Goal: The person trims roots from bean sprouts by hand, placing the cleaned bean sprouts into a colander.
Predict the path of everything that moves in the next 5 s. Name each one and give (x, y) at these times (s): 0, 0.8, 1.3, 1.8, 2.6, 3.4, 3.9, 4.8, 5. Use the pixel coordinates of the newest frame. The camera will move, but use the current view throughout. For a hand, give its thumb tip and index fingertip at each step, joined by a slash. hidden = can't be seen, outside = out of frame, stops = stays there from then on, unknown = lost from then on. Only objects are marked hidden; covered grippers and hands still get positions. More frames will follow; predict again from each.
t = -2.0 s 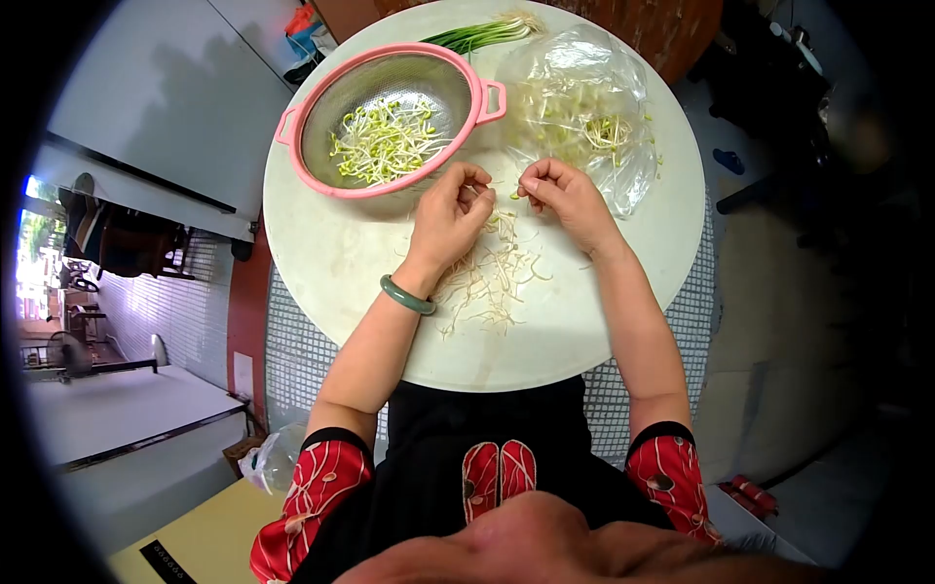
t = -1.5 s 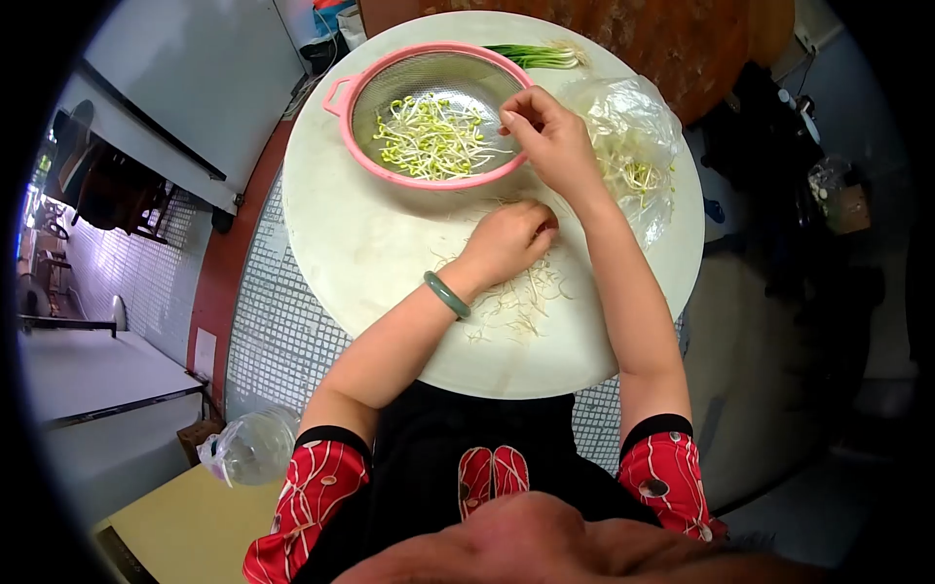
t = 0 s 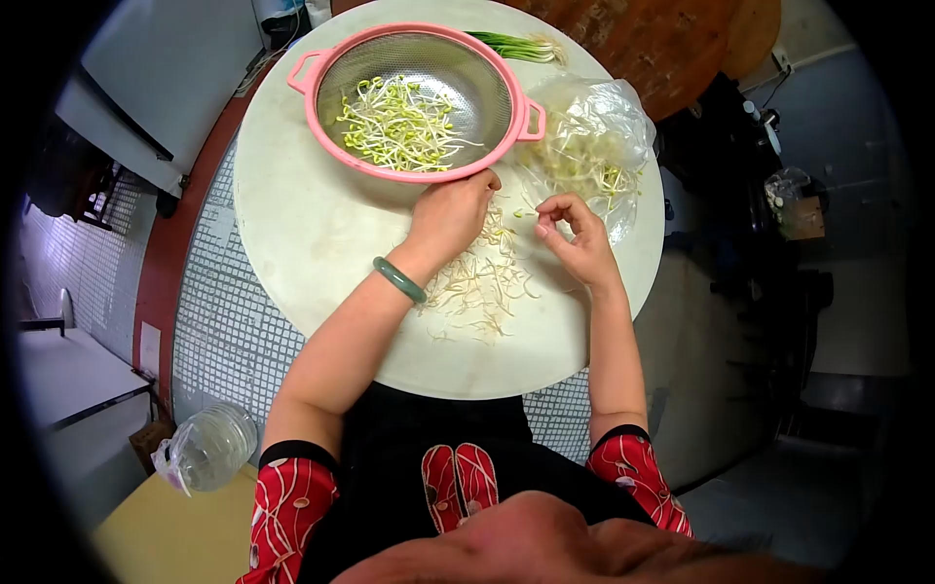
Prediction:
short bean sprout piece: (523, 213) (497, 113) hidden hidden hidden hidden hidden hidden hidden
left hand: (491, 195)/(489, 190) (488, 195)/(487, 189) (490, 199)/(487, 193) (494, 197)/(490, 192) (495, 190)/(497, 196) (513, 199)/(520, 209) (397, 136)/(439, 142) (465, 178)/(494, 192) (471, 179)/(495, 193)
right hand: (541, 222)/(544, 220) (502, 114)/(500, 96) (509, 236)/(510, 226) (511, 233)/(517, 230) (515, 193)/(523, 186) (516, 202)/(516, 199) (499, 220)/(503, 218) (514, 261)/(514, 227) (519, 294)/(524, 247)

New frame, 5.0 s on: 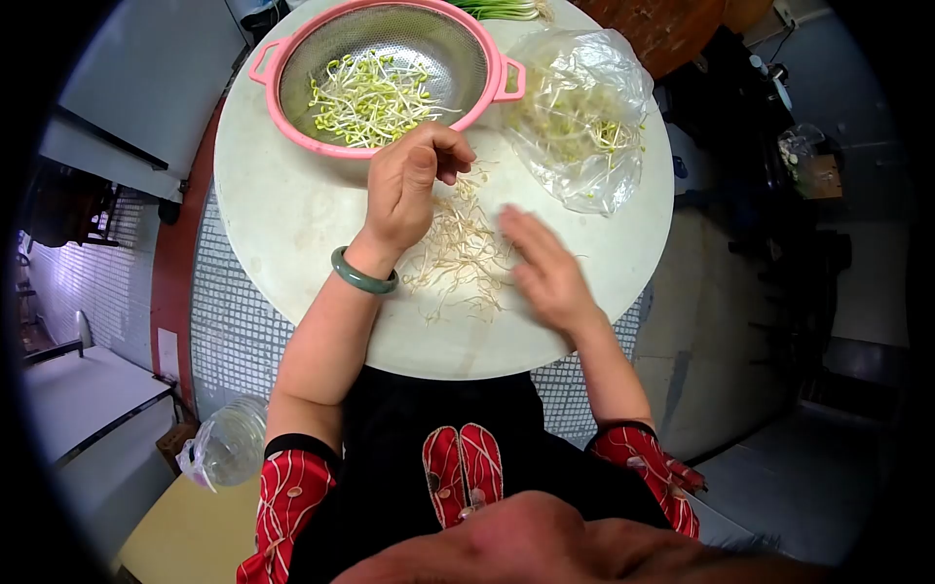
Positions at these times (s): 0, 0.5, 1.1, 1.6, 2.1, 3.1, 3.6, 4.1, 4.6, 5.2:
clear plastic bag: (577, 114) (577, 114) (582, 102) (580, 104) (582, 103) (588, 94) (592, 101) stops
handful of untrimmed bean sprouts: hidden hidden hidden hidden (619, 115) (672, 98) (558, 209) (545, 231) (534, 187) (538, 196)
pile of sprout roots: (462, 251) (454, 251) (465, 277) stops
left hand: (422, 148)/(464, 159) (427, 142)/(465, 159) (478, 158)/(482, 175) (488, 165)/(488, 182) (494, 170)/(490, 183) (522, 259)/(525, 233) (482, 233)/(464, 230) (512, 239)/(505, 223) (490, 175)/(482, 168) (514, 184)/(514, 177)
right hand: (509, 266)/(512, 215) (473, 224)/(497, 170) (550, 163)/(555, 146) (562, 131)/(589, 102) (600, 75)/(608, 48) (697, 81)/(689, 64) (589, 234)/(580, 190) (565, 218)/(554, 204) (563, 149)/(558, 139) (537, 180)/(541, 170)

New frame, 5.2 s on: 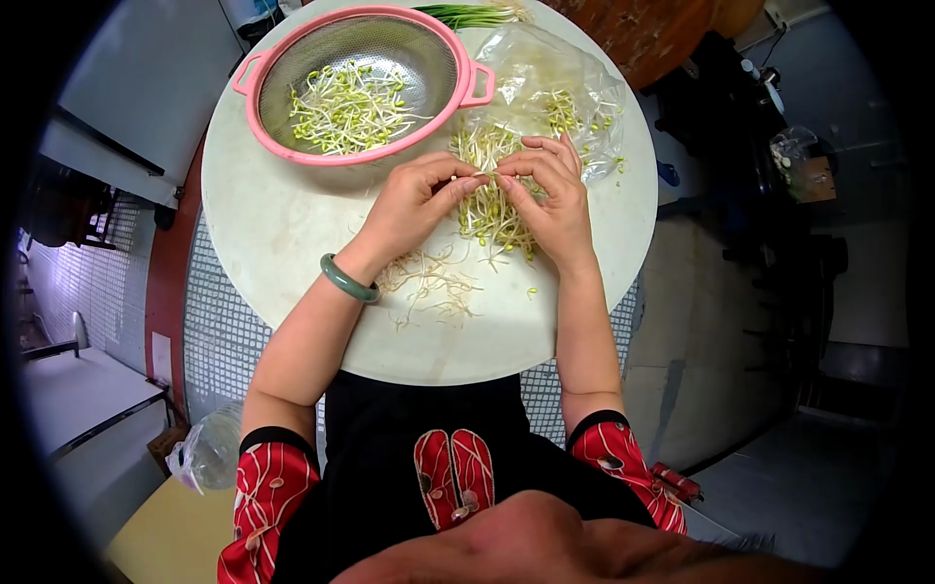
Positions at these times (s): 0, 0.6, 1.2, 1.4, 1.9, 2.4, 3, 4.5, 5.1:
small bunch of trimmed bean sprouts: hidden hidden hidden hidden (441, 158) (460, 189) (450, 180) (429, 165) (391, 146)
left hand: (476, 187)/(478, 180) (474, 201)/(473, 180) (474, 188)/(468, 181) (445, 148)/(450, 155) (455, 166)/(452, 159) (482, 191)/(489, 191) (476, 188)/(473, 186) (452, 172)/(454, 172) (399, 129)/(411, 130)
right hand: (501, 182)/(504, 172) (543, 163)/(547, 161) (496, 178)/(501, 171) (485, 209)/(488, 207) (476, 198)/(470, 185) (505, 176)/(502, 166) (502, 177)/(500, 168) (488, 196)/(488, 187) (469, 239)/(458, 228)

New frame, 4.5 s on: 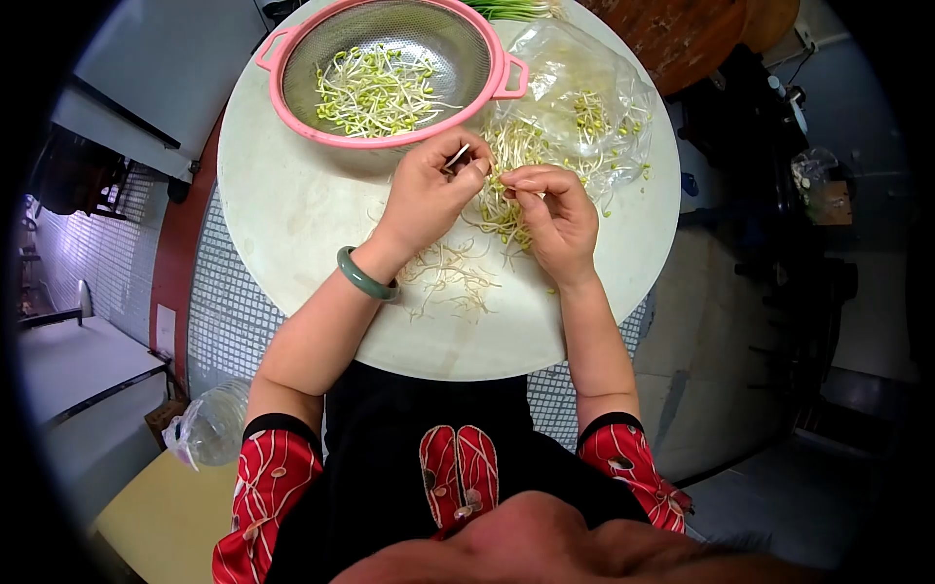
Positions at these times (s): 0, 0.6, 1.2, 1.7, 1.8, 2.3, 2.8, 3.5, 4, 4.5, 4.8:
small bunch of trimmed bean sprouts: (459, 156) (421, 132) (436, 135) (480, 177) (481, 178) (450, 147) (456, 162) (473, 179) (482, 191) (483, 195) (479, 184)
left hand: (482, 165)/(483, 165) (430, 116)/(443, 118) (463, 139)/(464, 132) (504, 180)/(505, 180) (505, 187)/(503, 190) (481, 147)/(487, 153) (465, 132)/(477, 144) (475, 138)/(487, 147) (489, 152)/(495, 166) (487, 153)/(493, 173) (477, 144)/(487, 158)
right hand: (517, 193)/(518, 184) (494, 235)/(484, 223) (478, 234)/(478, 216) (526, 187)/(527, 184) (527, 186)/(527, 184) (485, 254)/(494, 249) (528, 190)/(527, 184) (540, 173)/(549, 171) (502, 203)/(501, 190) (500, 210)/(502, 200) (518, 199)/(522, 192)

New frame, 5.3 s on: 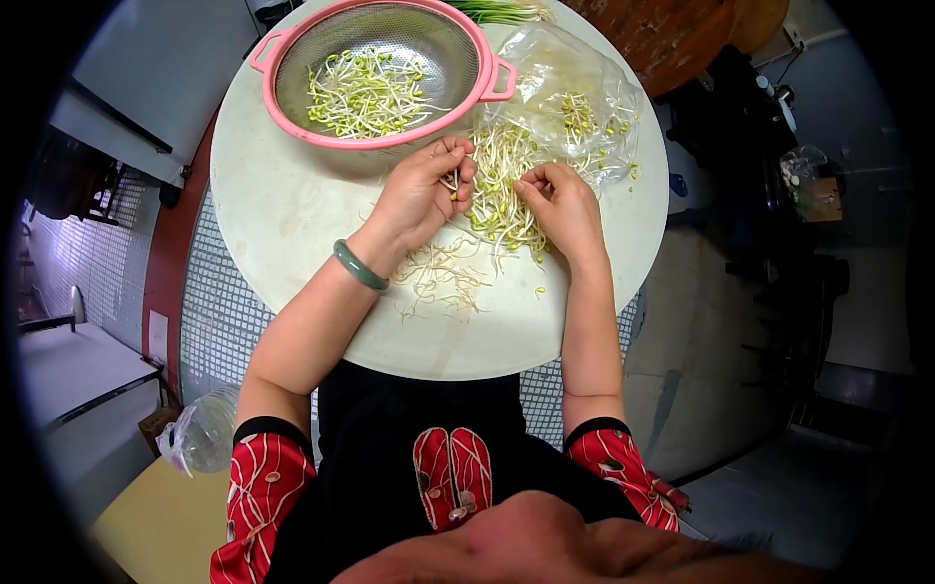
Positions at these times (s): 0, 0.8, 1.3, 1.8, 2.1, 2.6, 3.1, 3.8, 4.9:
small bunch of trimmed bean sprouts: (453, 182) (463, 203) (460, 179) (471, 185) (478, 193) (479, 191) (479, 190) (460, 175) hidden
left hand: (460, 149)/(471, 150) (492, 168)/(509, 175) (478, 154)/(497, 161) (509, 194)/(520, 197) (518, 209)/(527, 214) (518, 208)/(528, 213) (519, 206)/(528, 212) (495, 182)/(511, 179) (511, 178)/(502, 173)
right hand: (519, 188)/(531, 185) (519, 194)/(520, 189) (506, 209)/(508, 201) (535, 172)/(547, 156) (533, 178)/(538, 168) (543, 172)/(546, 168) (548, 169)/(552, 163) (528, 244)/(529, 236) (562, 174)/(553, 180)

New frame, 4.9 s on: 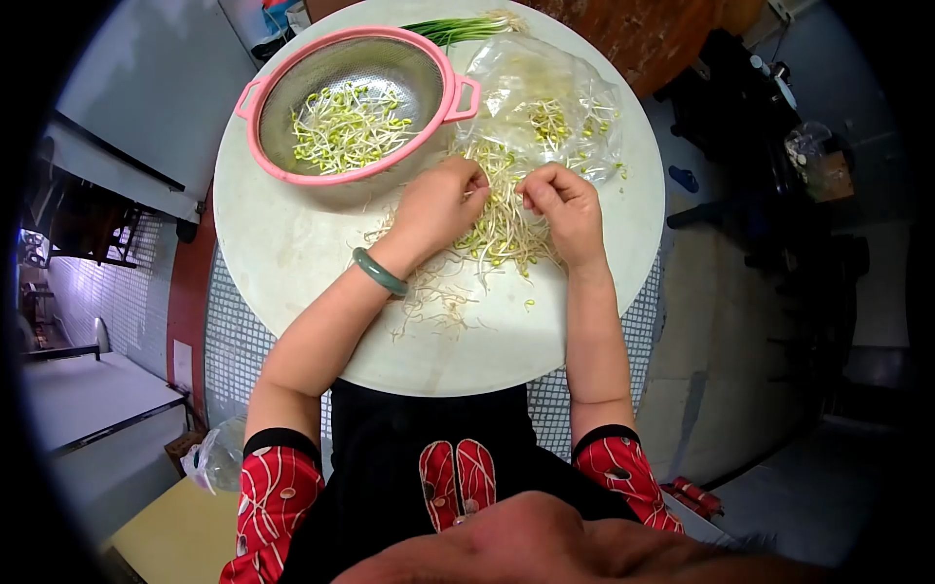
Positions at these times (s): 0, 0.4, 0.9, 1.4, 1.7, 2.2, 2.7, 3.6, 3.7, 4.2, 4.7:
small bunch of trimmed bean sprouts: hidden hidden hidden hidden hidden hidden (457, 209) (443, 176) (443, 172) (441, 162) (446, 169)
left hand: (485, 193)/(476, 190) (492, 190)/(493, 186) (485, 187)/(492, 173) (481, 182)/(484, 180) (477, 180)/(480, 178) (475, 205)/(473, 207) (463, 215)/(459, 217) (460, 177)/(459, 181) (462, 173)/(460, 175) (456, 166)/(461, 179) (469, 175)/(473, 179)
right hand: (527, 184)/(519, 191) (505, 180)/(500, 161) (536, 160)/(527, 164) (488, 185)/(484, 198) (499, 181)/(499, 175) (503, 198)/(507, 194) (498, 197)/(502, 192) (455, 236)/(457, 227) (504, 197)/(515, 200) (522, 198)/(535, 201) (547, 170)/(553, 166)

